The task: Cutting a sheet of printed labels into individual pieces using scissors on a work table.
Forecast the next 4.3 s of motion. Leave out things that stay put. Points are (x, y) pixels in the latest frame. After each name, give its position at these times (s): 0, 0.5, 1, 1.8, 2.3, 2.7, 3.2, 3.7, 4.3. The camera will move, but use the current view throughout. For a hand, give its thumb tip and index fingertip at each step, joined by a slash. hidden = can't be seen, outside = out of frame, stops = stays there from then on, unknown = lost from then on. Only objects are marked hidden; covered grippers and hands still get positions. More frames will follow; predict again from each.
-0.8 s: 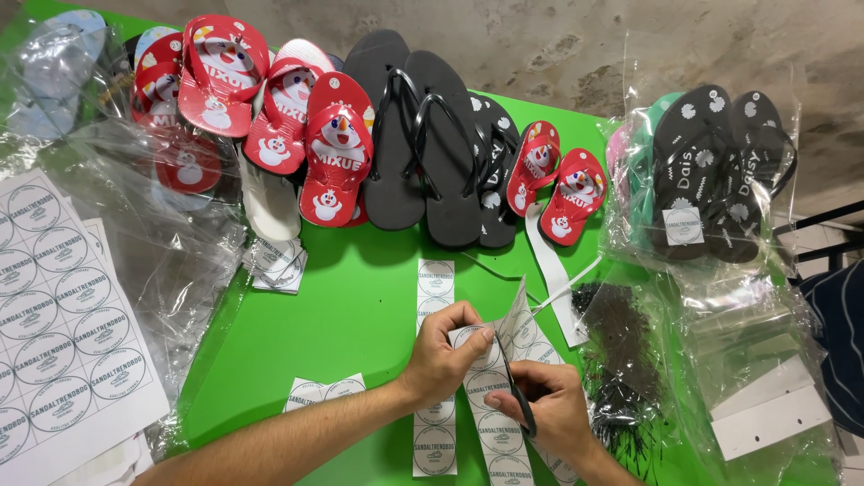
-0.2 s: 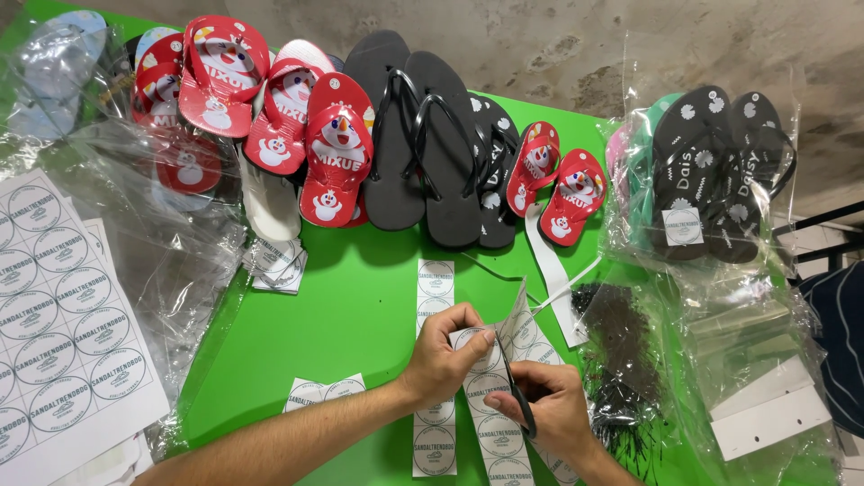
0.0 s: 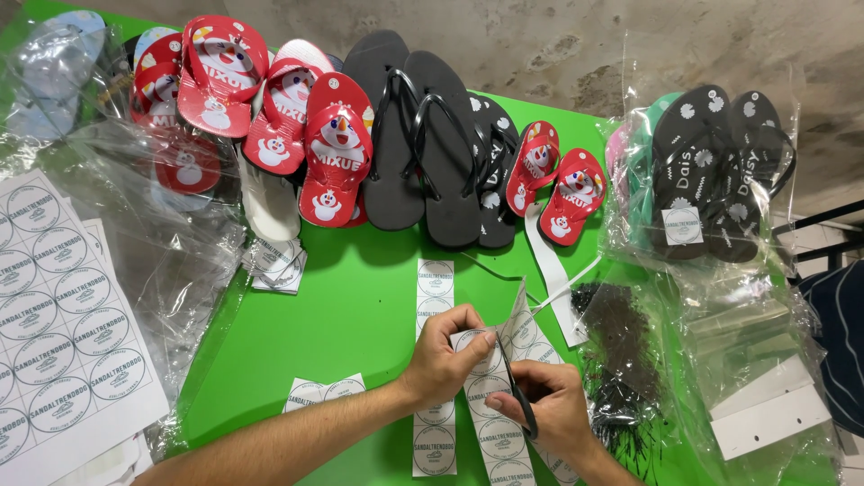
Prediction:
narrow strip of printed labels: (495, 412) (495, 413) (496, 411) (497, 414) (496, 414) (495, 414) (496, 412) (467, 397) (442, 393)
left hand: (493, 333)/(478, 345) (495, 334)/(480, 346) (496, 334)/(480, 347) (496, 337)/(483, 350) (496, 338)/(484, 351) (496, 338)/(482, 350) (490, 329)/(480, 340) (472, 288)/(454, 307) (480, 288)/(463, 268)
right hand: (487, 403)/(505, 401) (487, 403)/(503, 401) (488, 402)/(512, 408) (489, 402)/(498, 394) (490, 402)/(494, 393) (490, 403)/(508, 404) (495, 392)/(504, 377) (495, 389)/(505, 367) (495, 388)/(507, 369)

